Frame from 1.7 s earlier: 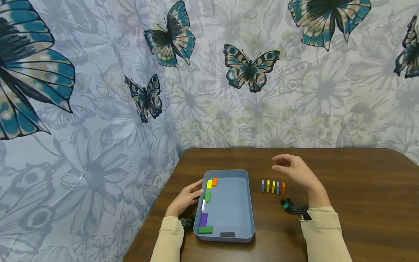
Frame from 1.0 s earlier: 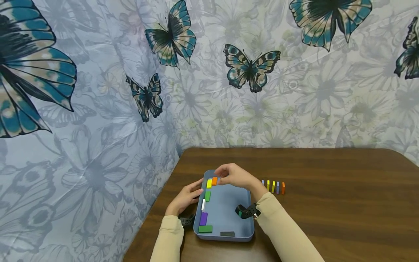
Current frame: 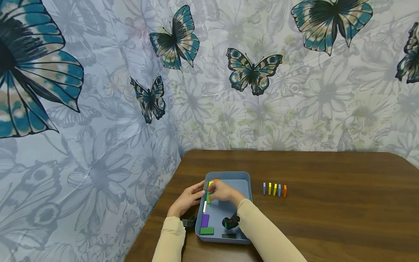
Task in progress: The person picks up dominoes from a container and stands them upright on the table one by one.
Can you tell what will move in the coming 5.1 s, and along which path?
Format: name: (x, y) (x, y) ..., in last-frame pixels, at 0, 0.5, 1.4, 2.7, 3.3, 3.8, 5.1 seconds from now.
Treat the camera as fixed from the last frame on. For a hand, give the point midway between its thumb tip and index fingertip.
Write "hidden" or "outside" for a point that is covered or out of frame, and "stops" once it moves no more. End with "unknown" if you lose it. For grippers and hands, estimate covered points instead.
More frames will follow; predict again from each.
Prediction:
green domino: (209, 199) (209, 198) (209, 197) (209, 199) (210, 197) (212, 192) (233, 182)
right hand: (206, 198) (206, 201) (207, 201) (208, 201) (209, 197) (211, 192) (231, 182)

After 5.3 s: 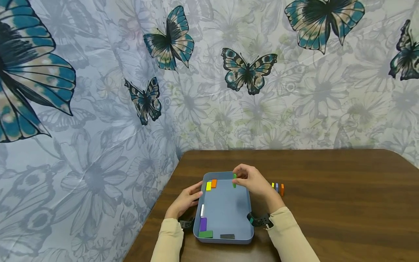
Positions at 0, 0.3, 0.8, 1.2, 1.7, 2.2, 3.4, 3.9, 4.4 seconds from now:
green domino: (234, 180) (243, 179) (263, 175) (279, 175) (290, 181) (289, 188) stops
right hand: (233, 180) (242, 179) (262, 176) (278, 176) (289, 183) (289, 191) (290, 194) (290, 180) (244, 176)

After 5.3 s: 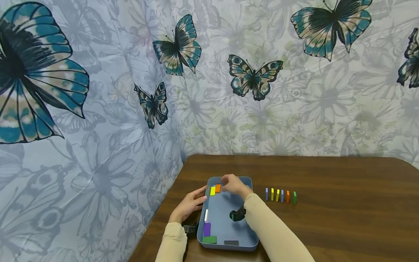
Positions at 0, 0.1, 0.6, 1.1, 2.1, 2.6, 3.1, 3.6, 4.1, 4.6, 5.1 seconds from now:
orange domino: (218, 188) (218, 188) (217, 188) (218, 189) (219, 191) (220, 190) (218, 191) (216, 192) (218, 189) (228, 188) (240, 188)
right hand: (221, 186) (221, 187) (218, 188) (218, 189) (217, 192) (217, 193) (217, 191) (216, 191) (218, 189) (226, 186) (238, 187)

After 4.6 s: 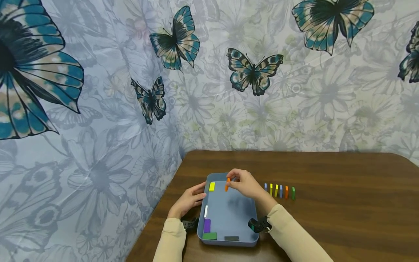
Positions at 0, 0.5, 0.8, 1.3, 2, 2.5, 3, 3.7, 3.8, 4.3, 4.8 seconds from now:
orange domino: (227, 184) (239, 185) (248, 186) (259, 190) (264, 201) (267, 204) stops
right hand: (226, 182) (238, 183) (246, 184) (259, 191) (265, 203) (267, 207) (267, 208) (273, 205) (273, 204) (246, 190) (223, 187)

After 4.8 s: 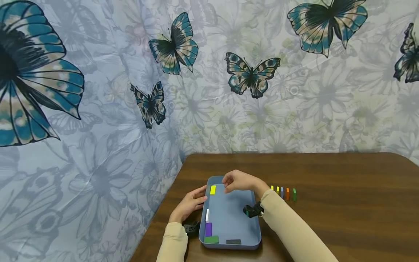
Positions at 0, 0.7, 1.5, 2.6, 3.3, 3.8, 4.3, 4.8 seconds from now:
right hand: (223, 190) (216, 191) (212, 193) (215, 193) (216, 190) (212, 192) (215, 193) (211, 196)

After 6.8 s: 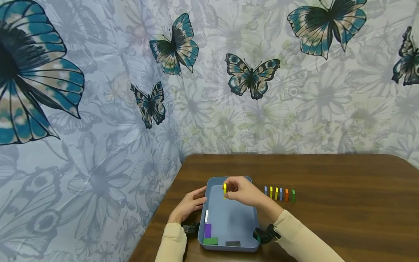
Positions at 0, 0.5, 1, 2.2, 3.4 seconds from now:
yellow domino: (225, 190) (249, 196) (267, 195) (272, 207) (272, 208)
right hand: (223, 195) (249, 200) (268, 198) (273, 210) (273, 213)

